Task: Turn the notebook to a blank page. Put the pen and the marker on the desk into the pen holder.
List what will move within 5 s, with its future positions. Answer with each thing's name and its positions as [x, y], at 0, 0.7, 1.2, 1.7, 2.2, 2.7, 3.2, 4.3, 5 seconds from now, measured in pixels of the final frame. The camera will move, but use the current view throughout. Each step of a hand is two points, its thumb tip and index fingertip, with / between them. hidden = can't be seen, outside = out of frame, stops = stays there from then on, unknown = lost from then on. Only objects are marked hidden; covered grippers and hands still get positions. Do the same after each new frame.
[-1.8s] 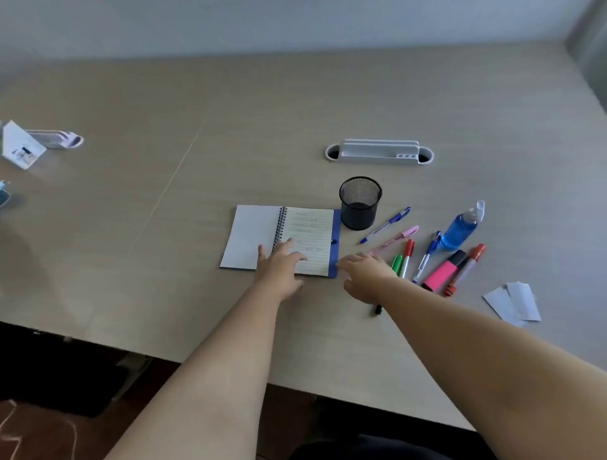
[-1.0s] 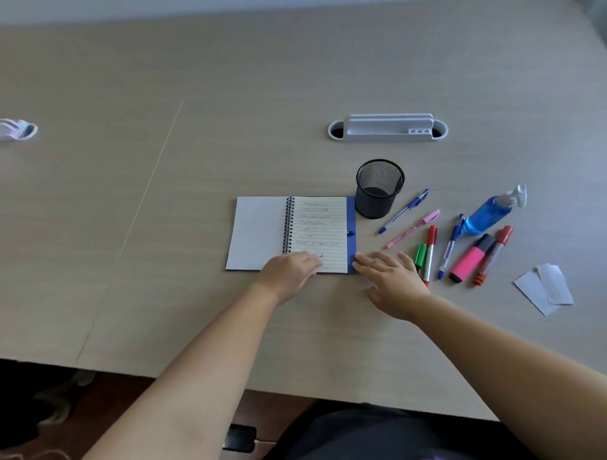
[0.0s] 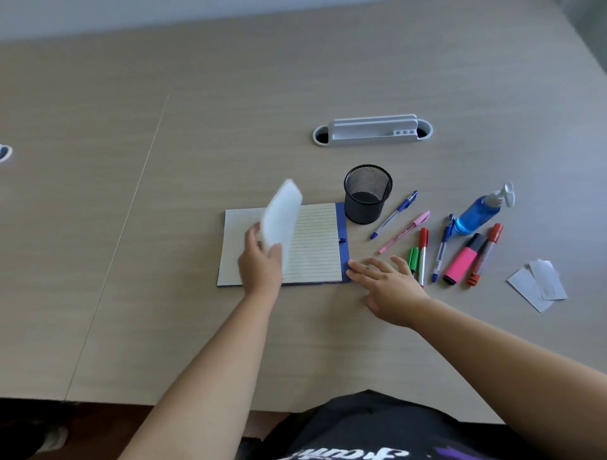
green-capped black marker: [413, 265] [413, 265] [413, 265] [413, 265] [400, 282] [355, 172] [353, 188] [364, 172] [364, 172]
pink highlighter with black cap: [464, 259] [464, 259] [464, 259] [464, 259] [463, 256] [438, 212] [389, 182] [381, 179] [381, 179]
pink pen: [404, 232] [404, 232] [404, 232] [404, 232] [404, 232] [404, 232] [404, 232] [418, 243] [363, 189]
thick orange-red marker: [485, 254] [485, 254] [485, 254] [485, 254] [485, 254] [485, 254] [485, 254] [483, 261] [421, 179]
left hand: [275, 244]/[259, 226] [290, 269]/[268, 242] [292, 270]/[274, 240] [420, 283]/[401, 283] [405, 290]/[400, 280] [369, 182]/[358, 158] [361, 191]/[360, 177] [409, 264]/[410, 244] [352, 191]/[350, 178]
right hand: [366, 292]/[347, 265] [363, 293]/[345, 265] [373, 290]/[353, 258] [461, 258]/[466, 251] [460, 263]/[474, 247] [420, 212]/[427, 210] [393, 183]/[395, 184] [476, 269]/[494, 264] [406, 179]/[403, 178]

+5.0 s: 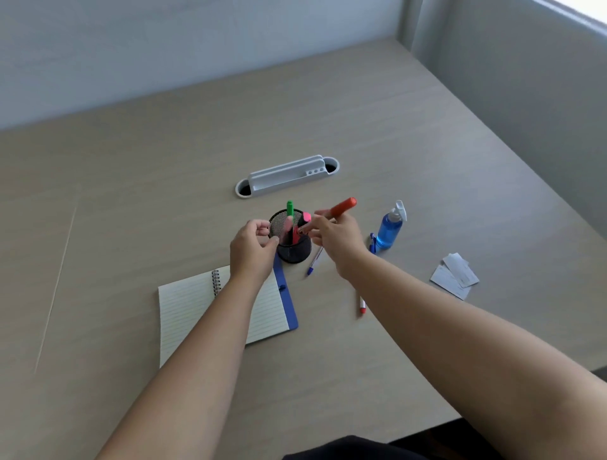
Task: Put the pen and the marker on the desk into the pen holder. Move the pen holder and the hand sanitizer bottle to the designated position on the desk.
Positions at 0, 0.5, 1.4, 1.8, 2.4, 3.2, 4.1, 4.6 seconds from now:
pink pen: [285, 233] [273, 176] stops
thick orange-red marker: [327, 215] [277, 164] stops
white marker with red cap: [362, 301] [361, 284] [313, 207] [270, 181] stops
blue ballpoint pen: [317, 256] [321, 246] [298, 290] [245, 236] [260, 171] stops
blue ballpoint pen: [373, 248] [373, 248] [373, 248] [373, 248] [362, 267] [299, 229] [282, 175] [282, 175]
black mesh pen holder: [291, 236] [291, 236] [291, 236] [291, 236] [291, 237] [290, 237] [273, 203] [269, 194]
left hand: [275, 238]/[270, 227] [306, 277]/[307, 264] [292, 325]/[294, 317] [266, 243]/[265, 241] [282, 247]/[264, 213] [291, 246]/[270, 210] [257, 204]/[255, 197] [252, 194]/[248, 187]
right hand: [315, 218]/[313, 217] [359, 263]/[360, 258] [307, 212]/[308, 210] [335, 216]/[330, 226] [363, 277]/[371, 263] [301, 211]/[307, 201] [294, 167]/[284, 185] [284, 153]/[276, 173]

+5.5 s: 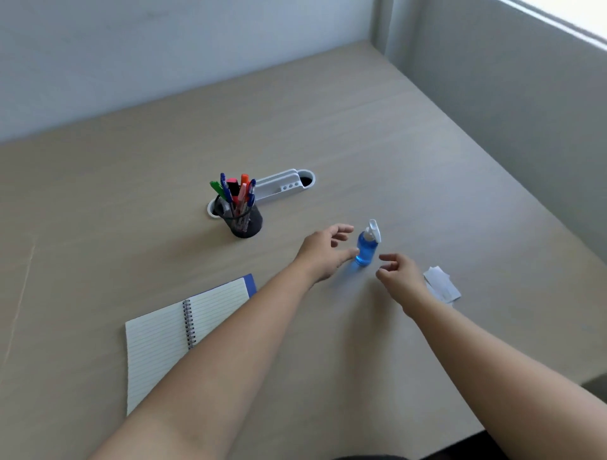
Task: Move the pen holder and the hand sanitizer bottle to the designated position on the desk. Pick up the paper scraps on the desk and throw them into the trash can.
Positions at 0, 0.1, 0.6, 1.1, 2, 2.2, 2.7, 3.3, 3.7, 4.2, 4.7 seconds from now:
blue hand sanitizer bottle: [367, 246] [369, 247] [343, 237] [293, 203] [290, 193] stops
white paper scrap: [443, 284] [443, 284] [443, 284] [443, 284] [443, 284] [443, 284] [443, 284] [439, 281] [451, 283] [461, 282] [443, 292]
white paper scrap: [434, 294] [434, 294] [434, 294] [434, 294] [434, 294] [434, 294] [434, 294] [434, 294] [439, 304] [436, 299] [405, 303]
left hand: [358, 251]/[353, 231] [372, 248]/[368, 223] [346, 225]/[350, 218] [287, 187]/[294, 181] [287, 175]/[284, 167] [289, 180]/[272, 164] [335, 280]/[328, 256] [433, 304]/[418, 276] [433, 305]/[425, 282] [425, 311]/[423, 289] [398, 313]/[397, 303]
right hand: [381, 271]/[379, 257] [380, 270]/[380, 254] [362, 270]/[358, 251] [341, 279]/[340, 253] [343, 282]/[342, 258] [342, 279]/[341, 254] [384, 280]/[388, 247] [433, 297]/[445, 269] [447, 299]/[457, 274] [462, 304]/[462, 286] [450, 309]/[431, 272]

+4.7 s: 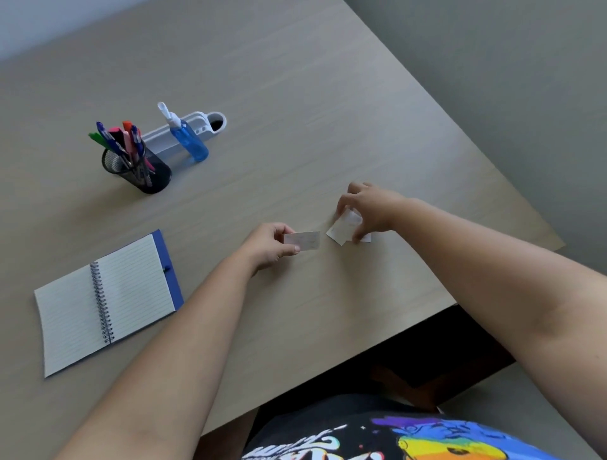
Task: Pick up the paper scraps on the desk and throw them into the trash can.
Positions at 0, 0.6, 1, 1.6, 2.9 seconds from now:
white paper scrap: [345, 226] [347, 229] [348, 230] [345, 236] [437, 228]
white paper scrap: [302, 241] [301, 236] [299, 234] [316, 247] [384, 233]
white paper scrap: [349, 236] [349, 236] [349, 236] [349, 236] [406, 233]
left hand: [298, 251]/[297, 242] [299, 247]/[297, 238] [298, 245]/[296, 237] [309, 255]/[315, 241] [378, 232]/[378, 227]
right hand: [351, 241]/[337, 208] [354, 242]/[349, 217] [354, 242]/[350, 220] [351, 247]/[345, 221] [422, 237]/[429, 234]

